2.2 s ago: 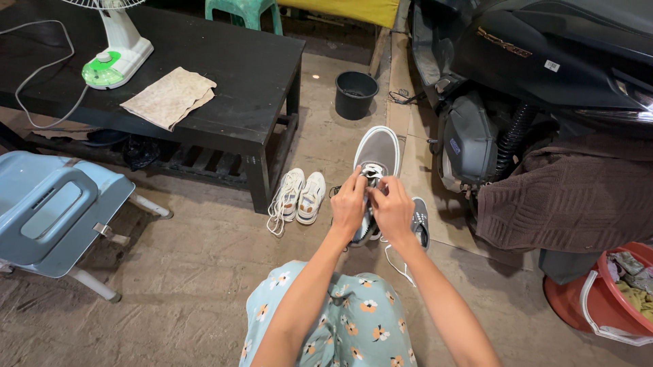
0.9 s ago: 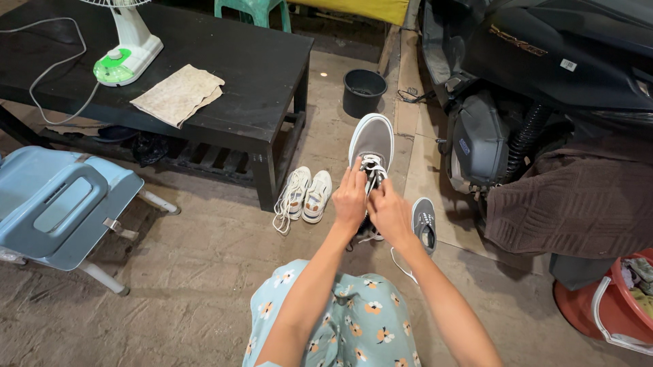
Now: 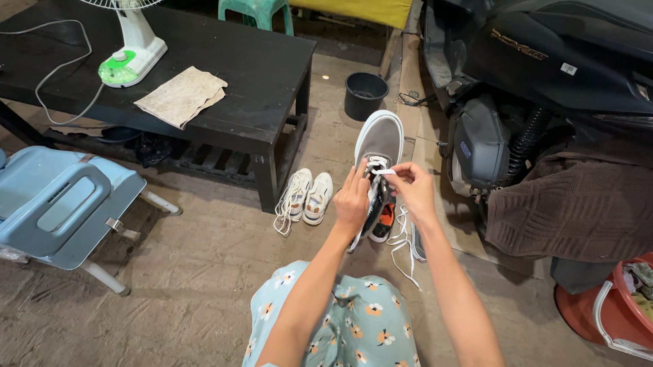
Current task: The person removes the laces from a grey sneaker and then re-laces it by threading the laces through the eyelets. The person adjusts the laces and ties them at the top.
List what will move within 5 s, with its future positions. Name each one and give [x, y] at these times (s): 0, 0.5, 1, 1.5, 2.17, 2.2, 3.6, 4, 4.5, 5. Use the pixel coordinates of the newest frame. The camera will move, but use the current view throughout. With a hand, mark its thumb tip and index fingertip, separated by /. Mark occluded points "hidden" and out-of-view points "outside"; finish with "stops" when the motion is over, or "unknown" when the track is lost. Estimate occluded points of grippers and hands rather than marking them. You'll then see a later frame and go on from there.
grey sneaker with white sole: [377, 161] [374, 161] [368, 162] [381, 162] [396, 160] [395, 160] [369, 160] [368, 161] [376, 165] [394, 180]
white shoelace: [380, 169] [379, 173] [368, 180] [378, 180] [397, 170] [397, 171] [383, 192] [396, 178] [409, 188] [396, 185]
left hand: [364, 181]/[363, 184] [364, 182]/[362, 181] [356, 178]/[356, 181] [367, 183]/[366, 189] [374, 192]/[381, 172] [373, 192]/[380, 172] [386, 192]/[359, 170] [383, 191]/[361, 167] [387, 198]/[371, 171] [402, 213]/[388, 182]
right hand: [386, 174]/[390, 171] [371, 194]/[379, 195] [366, 226]/[373, 222] [382, 198]/[398, 180] [396, 194]/[409, 174] [396, 194]/[409, 174] [380, 207]/[385, 203] [404, 184]/[396, 181] [416, 168]/[397, 158] [397, 154]/[389, 147]

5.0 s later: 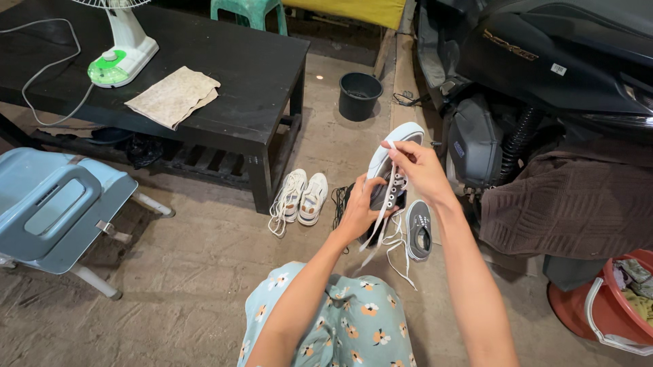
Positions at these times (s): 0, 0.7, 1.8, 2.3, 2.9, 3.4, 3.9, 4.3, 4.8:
grey sneaker with white sole: [389, 178] [374, 168] [384, 178] [375, 177] [380, 175] [379, 172] [377, 170] [383, 171] [385, 173]
white shoelace: [391, 183] [368, 198] [393, 186] [444, 158] [399, 185] stops
left hand: [396, 211]/[383, 181] [384, 193]/[366, 171] [391, 205]/[378, 179] [384, 199]/[370, 175] [387, 199]/[373, 175] [388, 199]/[371, 174] [387, 197]/[370, 173] [390, 203]/[375, 176] [391, 205]/[376, 178]
right hand: [392, 152]/[384, 146] [360, 233]/[375, 232] [399, 187]/[402, 181] [517, 129]/[528, 123] [404, 182]/[403, 176] [394, 185]/[399, 176] stops

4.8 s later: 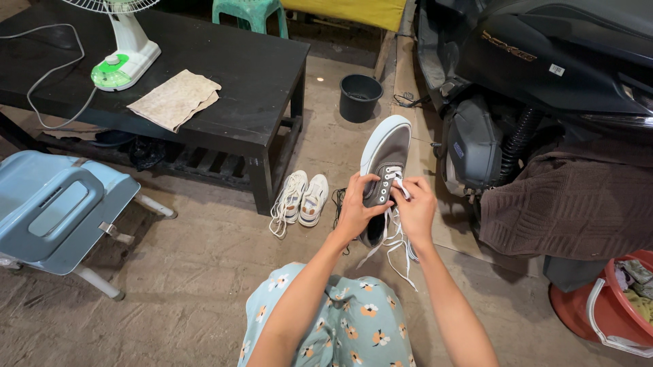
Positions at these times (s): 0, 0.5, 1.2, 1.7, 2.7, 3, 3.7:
right hand: [392, 189]/[395, 180] [394, 188]/[401, 178] [405, 184]/[422, 181] [399, 185]/[402, 177] [402, 190]/[403, 180] [394, 192]/[402, 185] [385, 193]/[387, 187]

